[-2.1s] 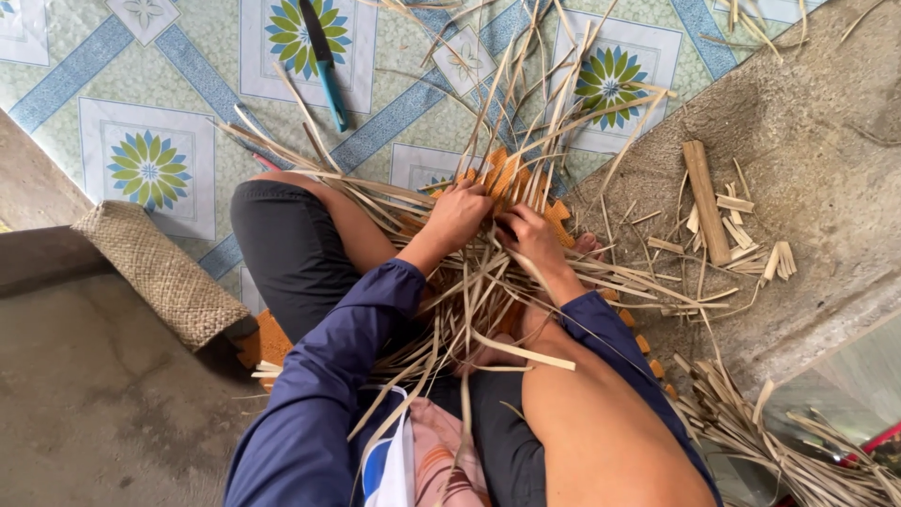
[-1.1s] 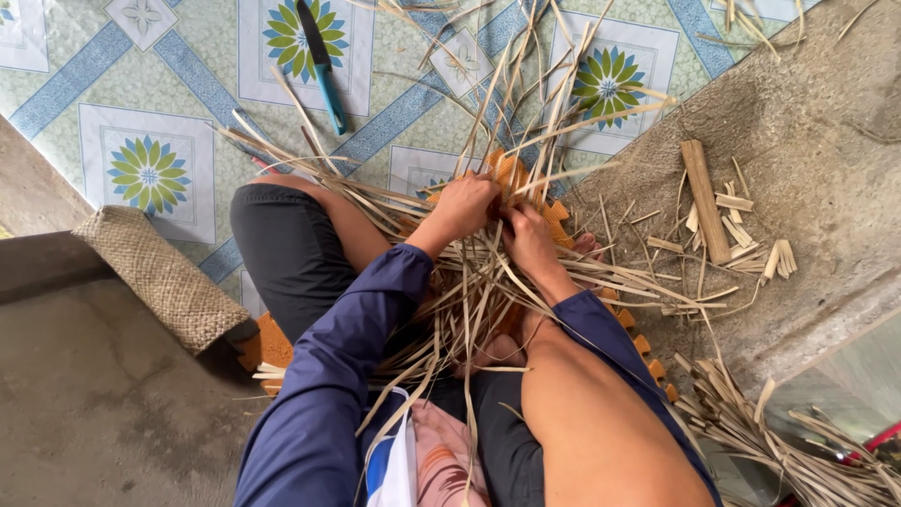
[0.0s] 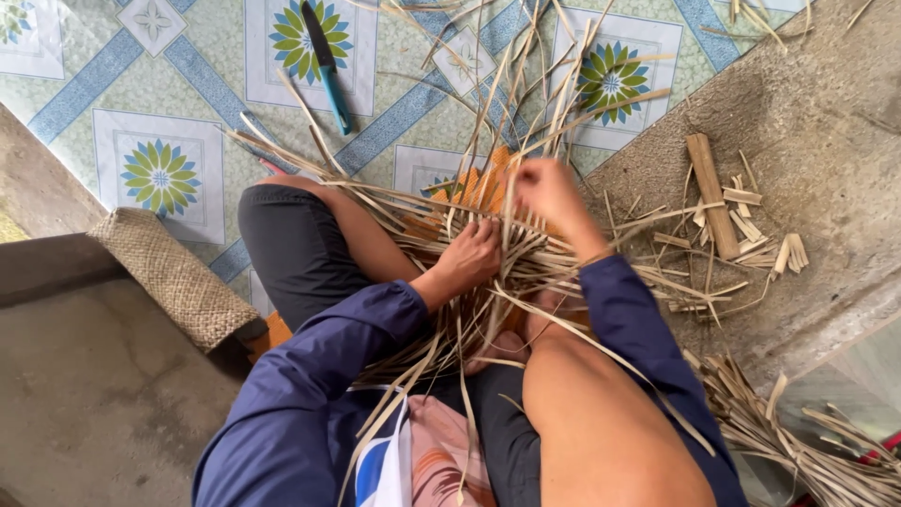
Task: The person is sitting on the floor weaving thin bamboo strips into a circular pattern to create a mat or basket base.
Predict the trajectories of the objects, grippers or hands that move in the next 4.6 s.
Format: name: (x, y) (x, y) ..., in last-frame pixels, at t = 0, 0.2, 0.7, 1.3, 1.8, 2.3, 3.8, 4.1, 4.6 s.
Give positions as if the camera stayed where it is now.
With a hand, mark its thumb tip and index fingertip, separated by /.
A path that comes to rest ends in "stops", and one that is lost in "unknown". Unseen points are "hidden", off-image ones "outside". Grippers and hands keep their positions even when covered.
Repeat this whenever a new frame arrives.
left hand: (491, 245)/(493, 230) (494, 244)/(493, 235) (504, 222)/(506, 204) (499, 217)/(503, 214) (496, 213)/(502, 215) (499, 230)/(496, 231) (509, 220)/(511, 217) stops
right hand: (512, 176)/(512, 181) (534, 148)/(538, 146) (514, 161)/(524, 153) (511, 232)/(514, 215) (511, 228)/(512, 218) (514, 222)/(512, 213) (522, 231)/(525, 221) (509, 241)/(522, 225) (514, 238)/(523, 223)

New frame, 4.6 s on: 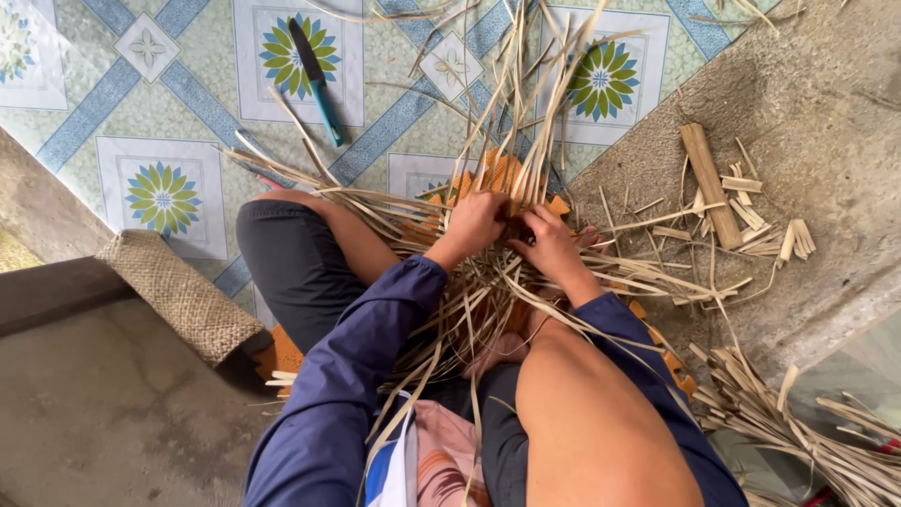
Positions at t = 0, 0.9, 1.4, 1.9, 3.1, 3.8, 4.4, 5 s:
left hand: (501, 221)/(501, 213) (503, 247)/(505, 240) (507, 248)/(509, 239) (518, 228)/(513, 216) (511, 248)/(514, 242) (517, 239)/(520, 227) (525, 226)/(525, 202) (518, 225)/(516, 222)
right hand: (510, 237)/(519, 222) (515, 217)/(516, 213) (565, 119)/(563, 127) (526, 168)/(533, 161) (522, 220)/(525, 217) (552, 159)/(563, 147) (539, 203)/(547, 200) (531, 229)/(530, 222)

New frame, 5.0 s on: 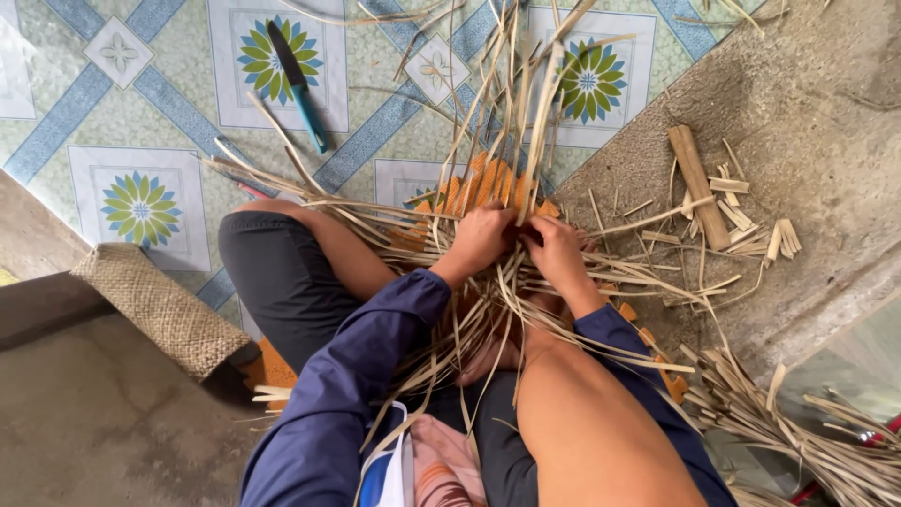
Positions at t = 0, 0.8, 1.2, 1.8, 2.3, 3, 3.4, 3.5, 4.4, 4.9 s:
left hand: (509, 230)/(506, 226) (504, 238)/(506, 237) (510, 255)/(514, 244) (518, 246)/(519, 242) (524, 234)/(522, 228) (519, 244)/(518, 244) (522, 256)/(520, 252) (524, 252)/(522, 250) (527, 238)/(526, 233) (530, 231)/(530, 229)
right hand: (522, 234)/(521, 227) (524, 232)/(522, 226) (524, 226)/(524, 223) (526, 197)/(537, 182) (534, 242)/(534, 226) (530, 230)/(528, 223) (560, 147)/(564, 148) (548, 175)/(558, 163) (547, 190)/(550, 188) (536, 247)/(541, 235)

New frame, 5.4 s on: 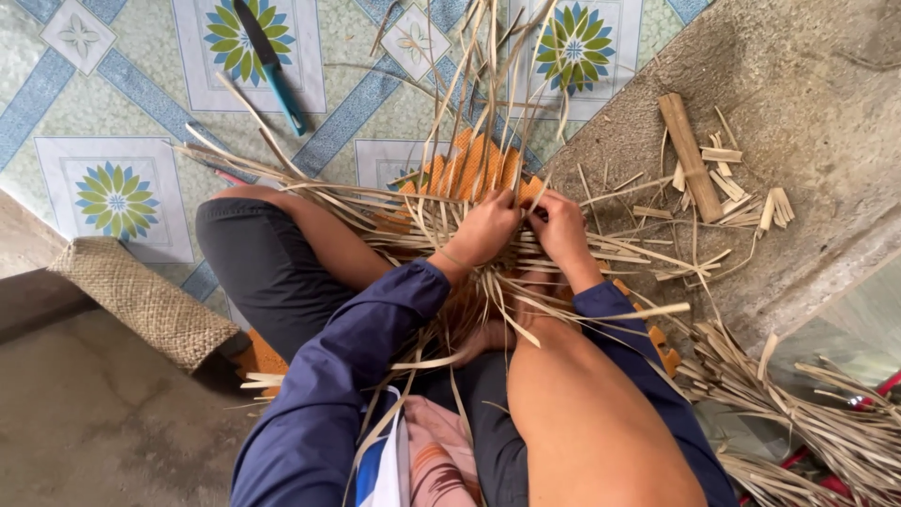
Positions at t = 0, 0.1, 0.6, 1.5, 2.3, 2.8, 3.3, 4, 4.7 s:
left hand: (513, 214)/(511, 217) (512, 224)/(510, 223) (509, 251)/(524, 228) (442, 200)/(432, 174) (457, 197)/(454, 187) (457, 199)/(451, 193) (458, 207)/(448, 201) (464, 210)/(455, 188) (446, 206)/(443, 197)
right hand: (524, 215)/(524, 207) (524, 211)/(526, 205) (532, 183)/(536, 196) (465, 214)/(473, 200) (467, 213)/(469, 201) (467, 206)/(466, 203) (469, 200)/(469, 198) (459, 211)/(464, 199) (460, 206)/(461, 198)

